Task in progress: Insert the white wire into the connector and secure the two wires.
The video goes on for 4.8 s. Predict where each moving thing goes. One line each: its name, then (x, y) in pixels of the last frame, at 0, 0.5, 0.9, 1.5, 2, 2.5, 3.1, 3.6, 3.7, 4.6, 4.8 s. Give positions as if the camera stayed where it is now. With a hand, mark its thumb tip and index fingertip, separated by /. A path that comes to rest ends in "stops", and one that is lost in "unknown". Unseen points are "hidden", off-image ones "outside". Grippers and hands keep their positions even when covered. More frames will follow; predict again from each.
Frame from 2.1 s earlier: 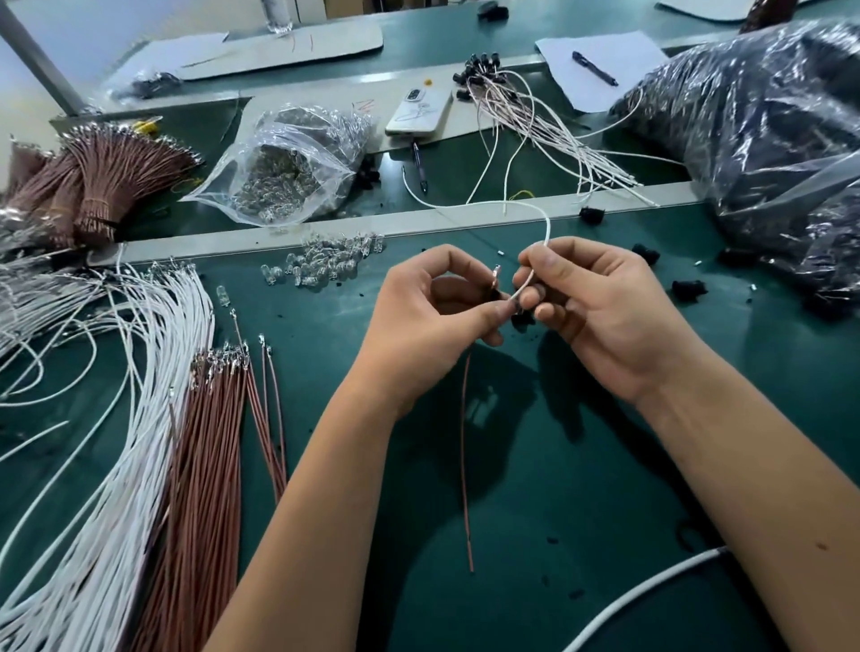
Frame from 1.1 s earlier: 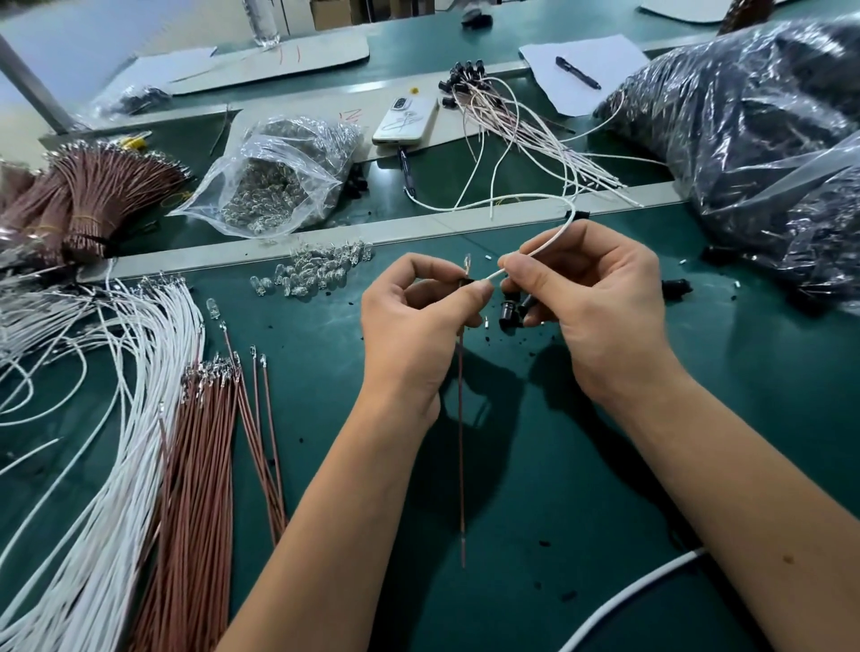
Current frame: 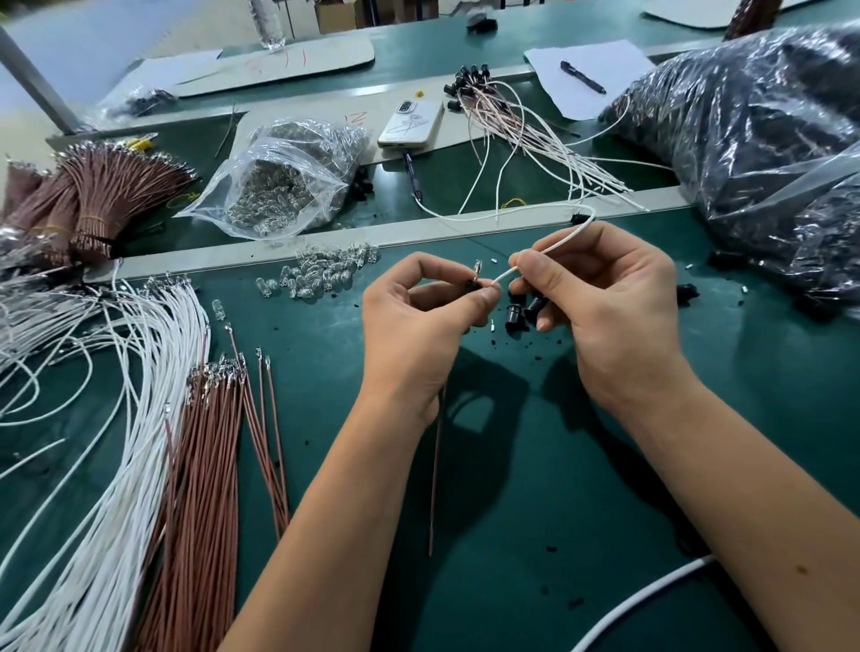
black plastic connector: (473, 286) (485, 285) (484, 289) (456, 291) (460, 296) (462, 294) (452, 309) (473, 305) (481, 305) (493, 292) (495, 293)
long white wire: (551, 206) (560, 214) (558, 227) (554, 230) (551, 227) (552, 228) (558, 219) (557, 224) stops
short brown wire: (439, 417) (435, 406) (448, 406) (459, 416) (456, 418) (457, 420) (459, 426) (470, 408) (504, 405) (456, 395) (456, 395)
left hand: (495, 299)/(471, 291) (486, 302)/(485, 285) (474, 293)/(492, 287) (503, 306)/(494, 284) (507, 295)/(505, 296) (496, 304)/(500, 304) (473, 273)/(502, 293) (464, 308)/(503, 289) (469, 306)/(501, 287) (508, 317)/(494, 294) (509, 318)/(496, 294)
right hand: (515, 261)/(533, 261) (536, 243)/(552, 243) (542, 248)/(552, 249) (540, 250)/(546, 253) (534, 256)/(540, 258) (531, 256)/(540, 259) (539, 246)/(551, 250) (546, 244)/(558, 249) (547, 245)/(559, 249) (544, 246)/(556, 252) (539, 253)/(549, 256)

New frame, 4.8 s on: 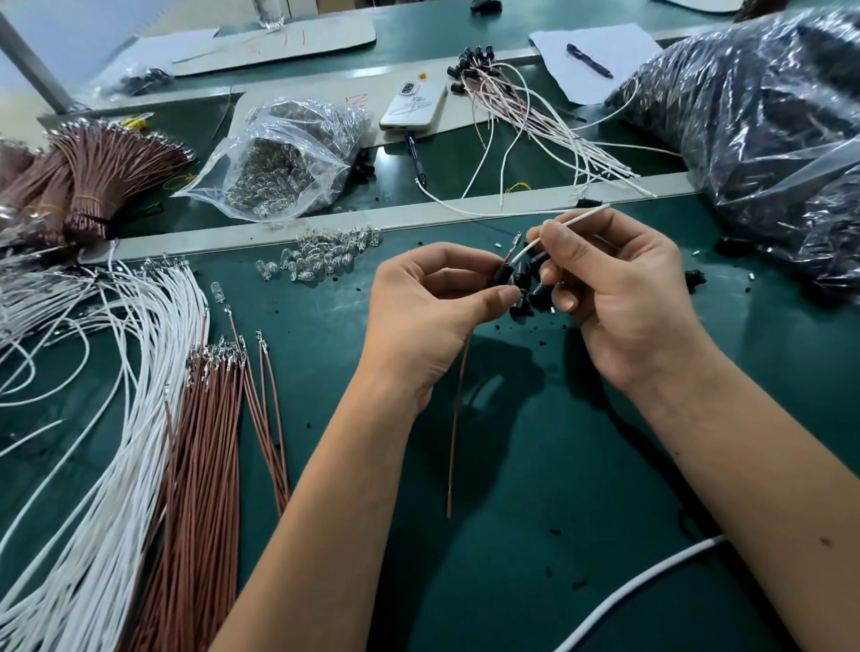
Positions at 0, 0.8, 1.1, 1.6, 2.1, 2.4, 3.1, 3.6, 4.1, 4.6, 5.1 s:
black plastic connector: (501, 276) (493, 266) (492, 268) (490, 268) (497, 283) (505, 288) (412, 222) (442, 235) (461, 245) (458, 247) (472, 254)
long white wire: (564, 210) (550, 213) (554, 203) (544, 212) (541, 186) (540, 196) (441, 303) (447, 245) (473, 324) (488, 430) (485, 505)
short brown wire: (460, 379) (405, 466) hidden hidden hidden (459, 367) (432, 354) (436, 364) (444, 370) (444, 364) (444, 358)
left hand: (515, 301)/(502, 277) (507, 290)/(495, 262) (506, 288)/(490, 266) (507, 290)/(489, 273) (512, 306)/(490, 294) (513, 312)/(490, 289) (430, 234)/(417, 224) (457, 246)/(442, 241) (479, 257)/(463, 250) (470, 262)/(456, 248) (482, 269)/(467, 253)
right hand: (548, 234)/(556, 238) (528, 246)/(542, 252) (519, 252)/(540, 256) (519, 266)/(527, 272) (523, 241)/(517, 276) (515, 247)/(508, 278) (465, 362)/(483, 377) (447, 296)/(465, 330) (459, 308)/(491, 350) (455, 334)/(456, 385) (463, 336)/(469, 374)

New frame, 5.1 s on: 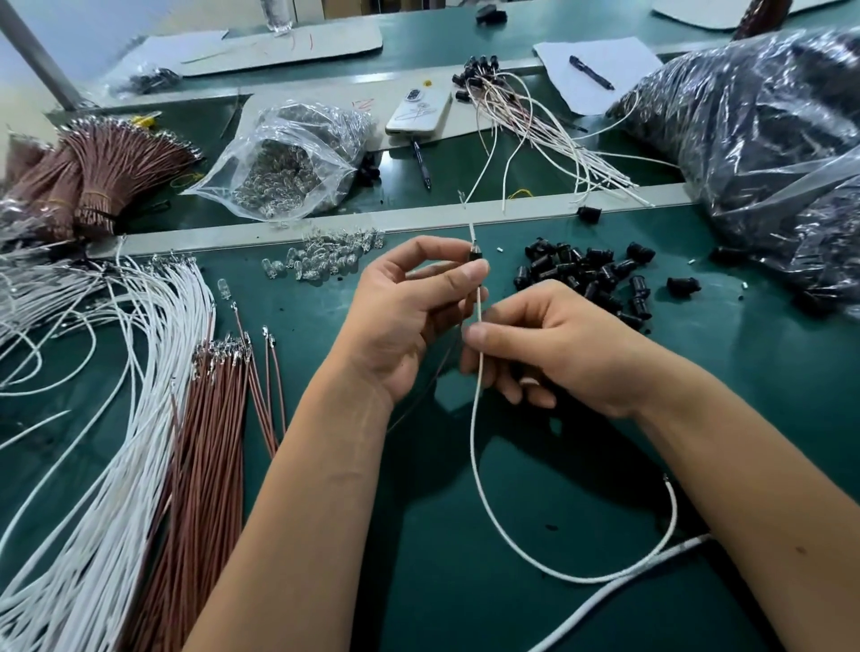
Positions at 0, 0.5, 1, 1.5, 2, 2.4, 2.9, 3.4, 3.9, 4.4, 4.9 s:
black plastic connector: (476, 257) (481, 254) (507, 231) (488, 249) (490, 252) (486, 245) (489, 242) (496, 243) (501, 245) (500, 244) (486, 240)
long white wire: (484, 500) (470, 537) (480, 509) (465, 529) (471, 524) (470, 529) (464, 528) (436, 531) (405, 527) stops
short brown wire: (446, 356) (445, 345) (457, 356) (464, 372) (461, 372) (465, 372) (469, 368) (473, 371) (467, 373) stops
left hand: (485, 271)/(471, 255) (495, 275)/(481, 254) (490, 292)/(486, 271) (495, 264)/(488, 252) (497, 277)/(488, 255) (494, 270)/(489, 251) (497, 272)/(496, 248) (495, 274)/(502, 253) (500, 276)/(496, 252) (498, 279)/(494, 250) (497, 270)/(490, 247)
right hand: (465, 336)/(470, 373) (479, 298)/(483, 322) (502, 265)/(505, 282) (484, 282)/(490, 306) (490, 278)/(494, 288) (490, 287)/(492, 290) (490, 284)/(499, 286) (495, 286)/(504, 290) (494, 297)/(509, 293) (491, 299)/(503, 296) (486, 300)/(502, 307)

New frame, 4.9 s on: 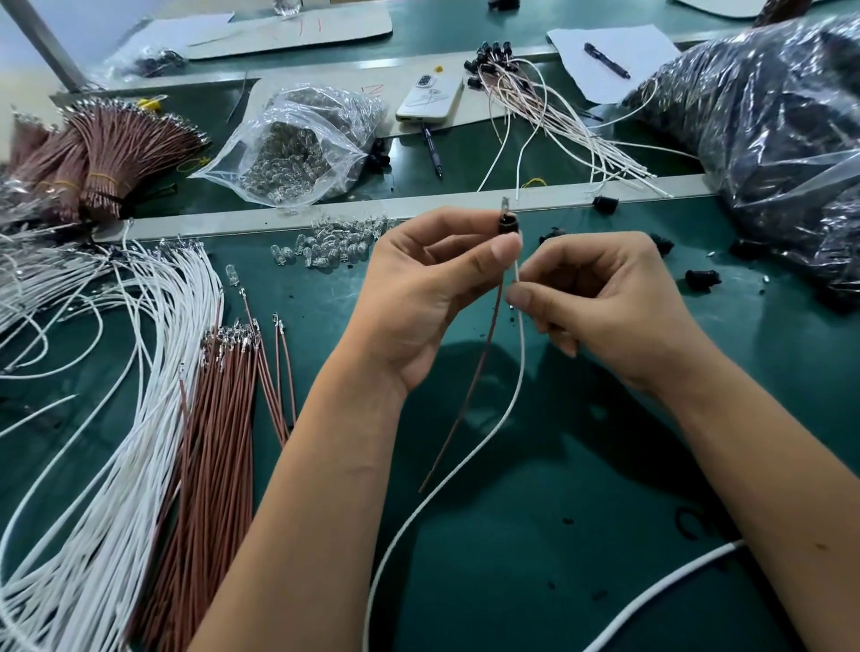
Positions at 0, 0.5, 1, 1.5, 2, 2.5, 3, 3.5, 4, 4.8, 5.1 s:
black plastic connector: (508, 226) (489, 245) (505, 250) (509, 246) (518, 251) (516, 252) (512, 249) stops
long white wire: (417, 512) (460, 529) (474, 530) (468, 526) (466, 525) (466, 524) (489, 526) (489, 526) (493, 532) (497, 526) (499, 526)
short brown wire: (482, 356) (480, 377) (477, 375) (470, 361) (471, 359) (473, 361) (478, 369) (480, 370) (482, 371) (480, 366) (482, 364)
left hand: (518, 257)/(512, 233) (500, 259)/(491, 250) (499, 250)/(505, 240) (513, 280)/(515, 245) (515, 293)/(517, 257) (529, 294)/(521, 256) (523, 283)/(509, 261) (523, 280)/(516, 256) (498, 233)/(500, 235) (495, 235)/(498, 233) (497, 236)/(499, 227)
right hand: (504, 289)/(520, 297) (501, 286)/(507, 299) (508, 287)/(516, 299) (504, 286)/(516, 282) (509, 283)/(520, 274) (509, 281)/(522, 277) (508, 281)/(520, 287) (512, 281)/(524, 276) (508, 287)/(523, 282) (509, 284)/(506, 277) (510, 279)/(505, 282)

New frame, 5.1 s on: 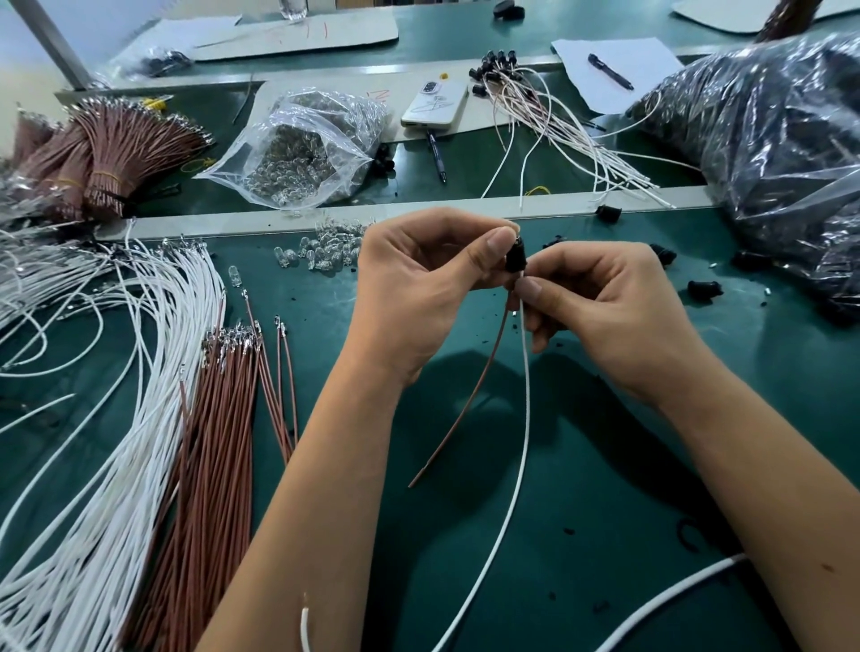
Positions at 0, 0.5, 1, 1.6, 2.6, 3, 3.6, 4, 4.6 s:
black plastic connector: (516, 255) (528, 252) (517, 251) (512, 255) (507, 257) (503, 253) (503, 253) (499, 253) (503, 265)
long white wire: (500, 535) (513, 531) (524, 530) (533, 532) (539, 533) (542, 532) (543, 533) (545, 534) (552, 541)
short brown wire: (485, 371) (484, 370) (478, 371) (491, 374) (512, 388) (512, 386) (512, 386) (510, 385) (508, 399)
left hand: (503, 243)/(505, 235) (519, 263)/(508, 252) (522, 273)/(504, 253) (511, 262)/(506, 239) (504, 267)/(492, 244) (498, 261)/(488, 241) (498, 262)/(485, 239) (496, 266)/(485, 246) (497, 271)/(491, 257)
right hand: (514, 287)/(510, 290) (518, 283)/(514, 294) (516, 286)/(512, 295) (519, 287)/(510, 298) (514, 284)/(514, 300) (513, 287)/(516, 304) (513, 289)/(516, 304) (512, 295)/(518, 311) (505, 293)/(513, 311)

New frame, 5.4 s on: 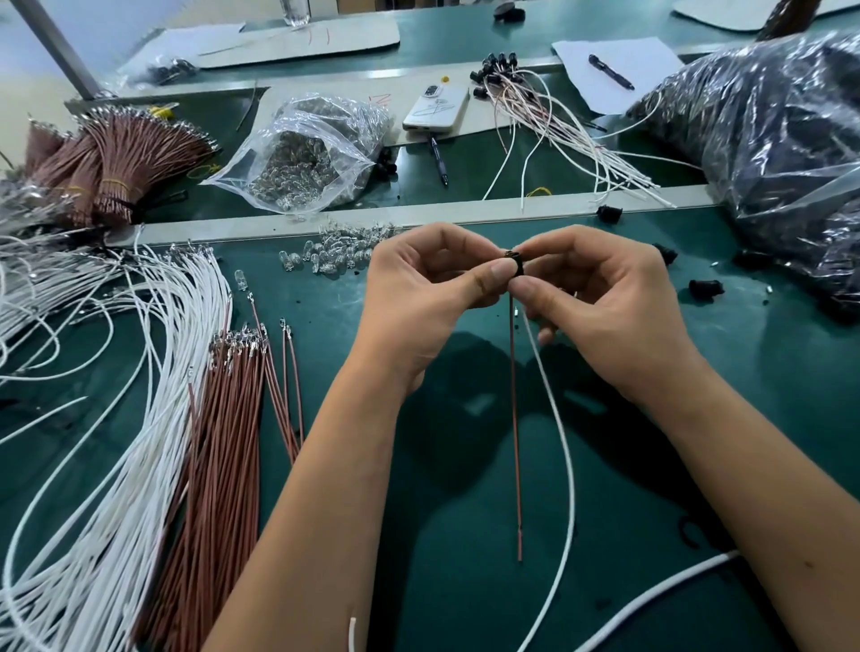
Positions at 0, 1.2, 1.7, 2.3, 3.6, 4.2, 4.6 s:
black plastic connector: (513, 263) (533, 259) (538, 253) (527, 260) stops
long white wire: (568, 535) (565, 529) (558, 525) stops
short brown wire: (515, 407) (474, 356) (478, 350) stops
left hand: (508, 274)/(494, 267) (520, 296)/(506, 273) (525, 295)/(510, 271) (518, 286)/(502, 263) (520, 285)/(502, 265) (517, 285)/(504, 264) (507, 289)/(503, 265)
right hand: (512, 284)/(517, 260) (517, 283)/(537, 260) (523, 275)/(540, 249) (511, 280)/(520, 244) stops

